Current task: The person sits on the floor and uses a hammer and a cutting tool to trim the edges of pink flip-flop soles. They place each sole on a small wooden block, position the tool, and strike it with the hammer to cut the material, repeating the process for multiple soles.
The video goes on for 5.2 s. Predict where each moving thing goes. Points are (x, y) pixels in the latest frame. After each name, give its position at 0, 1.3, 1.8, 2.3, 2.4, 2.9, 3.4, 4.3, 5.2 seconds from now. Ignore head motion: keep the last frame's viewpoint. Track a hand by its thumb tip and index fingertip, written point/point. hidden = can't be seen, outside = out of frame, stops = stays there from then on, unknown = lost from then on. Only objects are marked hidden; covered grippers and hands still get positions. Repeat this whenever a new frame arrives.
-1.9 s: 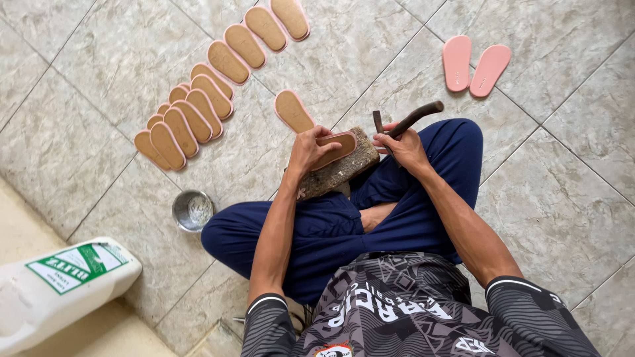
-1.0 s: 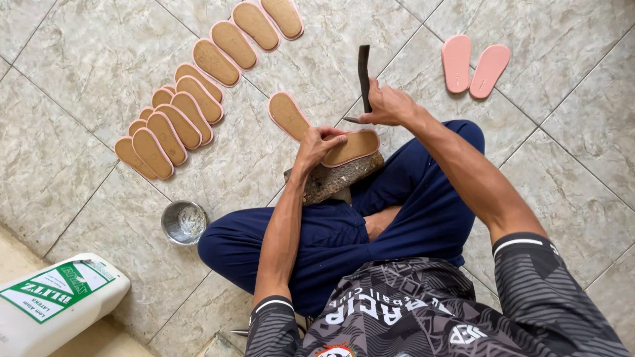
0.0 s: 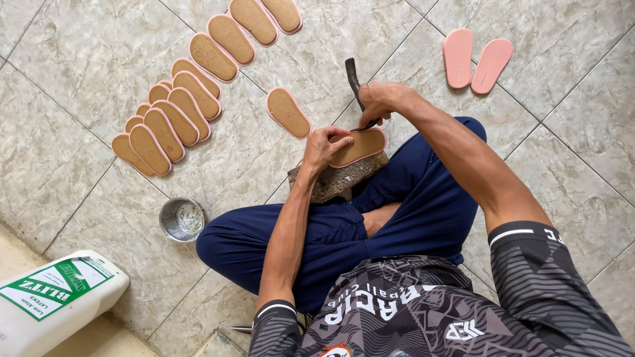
dark-handled hammer: (356, 91) (376, 89) (371, 101) (373, 98) (367, 100) (379, 96) (369, 110) (376, 95) (397, 108)
right hand: (366, 128)/(380, 113) (366, 126)/(391, 102) (365, 134)/(388, 103) (366, 132)/(390, 100) (364, 133)/(385, 108) (369, 130)/(395, 99) (366, 142)/(387, 111) (370, 130)/(394, 97) (374, 137)/(399, 121)

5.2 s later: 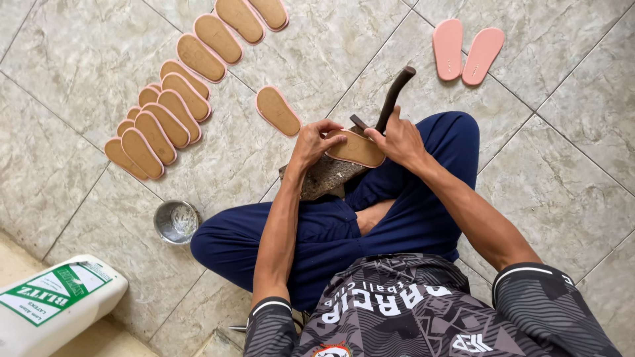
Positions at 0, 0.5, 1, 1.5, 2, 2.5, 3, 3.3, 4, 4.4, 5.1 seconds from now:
dark-handled hammer: (389, 103) (362, 92) (362, 103) (356, 99) (373, 91) (353, 91) (351, 89) (347, 94) (389, 99) (358, 88) (359, 87)
right hand: (367, 133)/(391, 116) (358, 131)/(380, 96) (362, 135)/(377, 100) (355, 133)/(371, 99) (362, 125)/(387, 88) (357, 127)/(373, 101) (355, 125)/(369, 90) (357, 128)/(368, 99) (364, 129)/(390, 114) (351, 125)/(374, 101) (355, 122)/(373, 95)

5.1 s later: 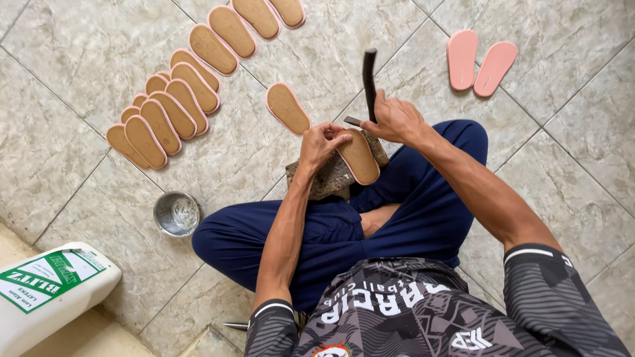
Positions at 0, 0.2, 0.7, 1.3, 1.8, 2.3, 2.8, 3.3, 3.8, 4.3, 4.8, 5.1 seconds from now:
dark-handled hammer: (370, 89) (360, 91) (368, 90) (369, 92) (370, 94) (373, 95) (366, 98) (374, 91) (363, 91) (362, 101) (371, 92) (361, 96)

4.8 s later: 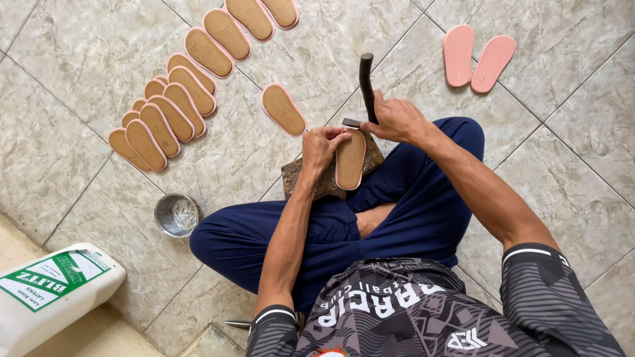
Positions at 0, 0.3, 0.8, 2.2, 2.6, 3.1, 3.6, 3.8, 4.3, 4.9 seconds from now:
tan sole with pink edging: (349, 159) (350, 160) (348, 156) (346, 156) (347, 158) (347, 155) (347, 157) (348, 155) (356, 152) (347, 144)
dark-handled hammer: (367, 91) (358, 95) (376, 84) (360, 91) (357, 95) (357, 89) (348, 99) (391, 87) (412, 120) (382, 89)
left hand: (348, 135)/(343, 129) (349, 134)/(342, 130) (350, 132)/(340, 125) (350, 136)/(343, 130) (350, 136)/(343, 130) (351, 133)/(344, 128) (351, 135)/(344, 131) (355, 140)/(346, 128) (360, 155)/(358, 144) (348, 134)/(347, 121)
right hand: (364, 127)/(381, 101) (363, 129)/(377, 103) (368, 116)/(383, 89) (365, 126)/(376, 100) (368, 124)/(372, 97) (362, 123)/(374, 95) (367, 124)/(372, 100) (368, 125)/(393, 84) (376, 150)/(392, 131) (366, 123)/(391, 94)

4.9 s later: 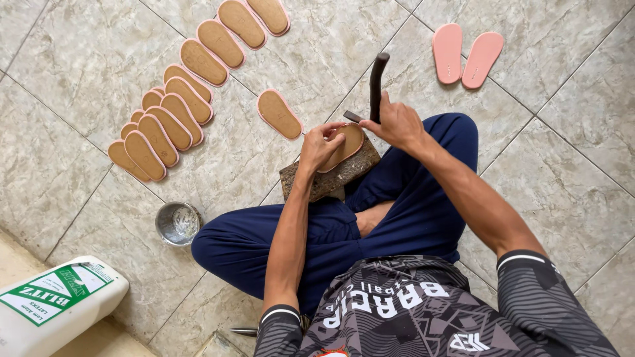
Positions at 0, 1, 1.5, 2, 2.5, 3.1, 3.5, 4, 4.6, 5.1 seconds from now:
dark-handled hammer: (375, 90) (356, 98) (350, 92) (358, 87) (355, 99) (352, 102) (336, 96) (364, 88) (357, 96) (347, 111)
left hand: (344, 136)/(343, 123) (345, 133)/(340, 129) (344, 138)/(338, 130) (346, 139)/(335, 124) (346, 137)/(340, 130) (346, 136)/(339, 132) (338, 140)/(333, 133) (346, 138)/(332, 121) (339, 137)/(327, 127) (337, 138)/(332, 133)
right hand: (361, 124)/(384, 94) (363, 128)/(374, 101) (359, 124)/(370, 99) (359, 118)/(372, 88) (365, 125)/(373, 101) (362, 130)/(373, 108) (352, 123)/(358, 103) (362, 122)/(381, 94) (362, 129)/(376, 108) (355, 137)/(365, 109)

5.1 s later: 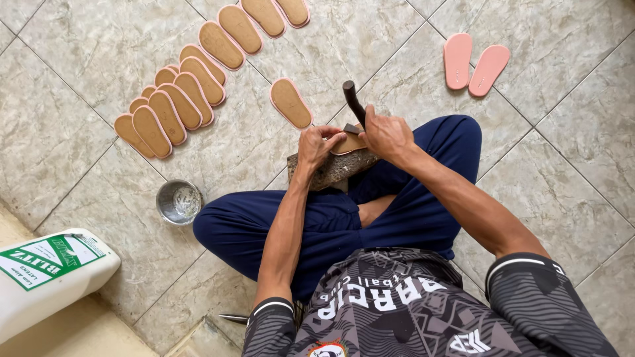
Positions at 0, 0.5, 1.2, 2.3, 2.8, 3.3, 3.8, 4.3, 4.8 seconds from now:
tan sole with pink edging: (349, 144) (353, 138) (358, 143) (355, 142) (362, 146) stops
dark-handled hammer: (356, 108) (352, 90) (379, 99) (363, 101) (392, 108) (374, 99) (373, 97) stops
right hand: (362, 134)/(374, 107) (357, 122)/(371, 99) (367, 127)/(386, 106) (362, 132)/(377, 111) (373, 135)/(399, 110) (361, 134)/(386, 111) (367, 129)/(386, 103) (365, 130)/(381, 101) (366, 130)/(379, 101)

